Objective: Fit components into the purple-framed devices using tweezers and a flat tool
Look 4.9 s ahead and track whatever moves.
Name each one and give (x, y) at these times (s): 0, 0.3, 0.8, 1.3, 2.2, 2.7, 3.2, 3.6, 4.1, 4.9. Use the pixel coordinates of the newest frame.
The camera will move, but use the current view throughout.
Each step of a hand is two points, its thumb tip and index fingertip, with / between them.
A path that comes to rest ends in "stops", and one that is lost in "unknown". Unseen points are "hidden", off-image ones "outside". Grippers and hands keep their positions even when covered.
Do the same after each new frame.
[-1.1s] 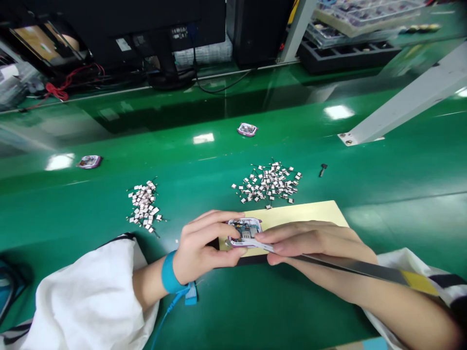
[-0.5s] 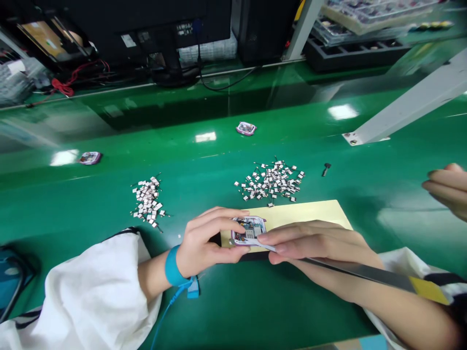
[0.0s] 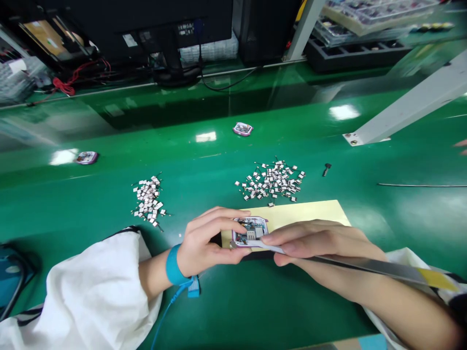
metal tweezers with yellow end: (350, 264) (343, 253) (348, 256) (351, 261) (348, 264) (345, 265) (355, 289) (355, 286) (353, 283) (352, 282)
left hand: (254, 253)/(247, 233) (252, 253)/(246, 234) (252, 253)/(252, 240) (254, 255)/(248, 241) (254, 256)/(248, 238) (255, 261)/(245, 240) (256, 264)/(245, 243) (255, 264)/(245, 243) (256, 263)/(245, 242) (257, 259)/(246, 242)
right hand: (282, 260)/(282, 258) (276, 259)/(282, 251) (280, 258)/(284, 253) (280, 260)/(284, 259) (279, 263)/(283, 259) (278, 263)/(282, 258) (283, 271)/(283, 273) (284, 271)/(284, 272) (282, 272)/(284, 269) (291, 261)/(279, 269)

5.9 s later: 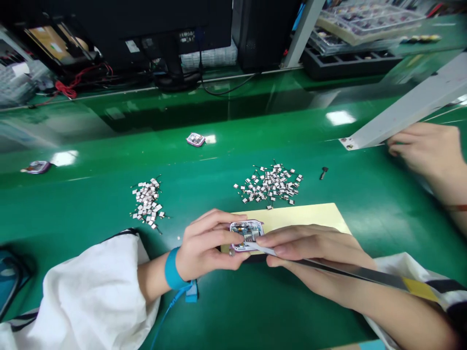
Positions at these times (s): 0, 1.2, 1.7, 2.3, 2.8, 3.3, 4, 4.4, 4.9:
purple-framed device: (247, 235) (187, 139) (192, 141) (256, 227) (259, 226) (259, 228) (258, 233) stops
metal tweezers with yellow end: (344, 271) (314, 260) (347, 250) (319, 231) (324, 234) (323, 229) (340, 239) (354, 257) (356, 266)
left hand: (254, 258)/(246, 243) (200, 144)/(194, 141) (197, 154)/(194, 126) (251, 239)/(261, 211) (257, 240)/(252, 238) (258, 245)/(251, 243) (262, 249)/(257, 246) (264, 255)/(256, 241) (265, 256)/(254, 241)
right hand: (364, 178)/(355, 187) (280, 252)/(274, 248) (292, 241)/(290, 238) (274, 236)/(280, 233) (279, 243)/(287, 234) (281, 242)/(290, 231) (288, 248)/(303, 244) (287, 258)/(300, 253) (287, 261)/(293, 257)

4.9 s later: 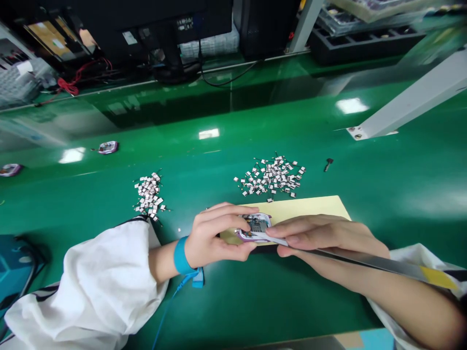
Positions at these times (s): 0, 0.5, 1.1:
metal tweezers with yellow end: (352, 259) (343, 255) (349, 256)
right hand: (283, 253)/(287, 249) (290, 257)/(290, 250) (296, 255)/(290, 254)

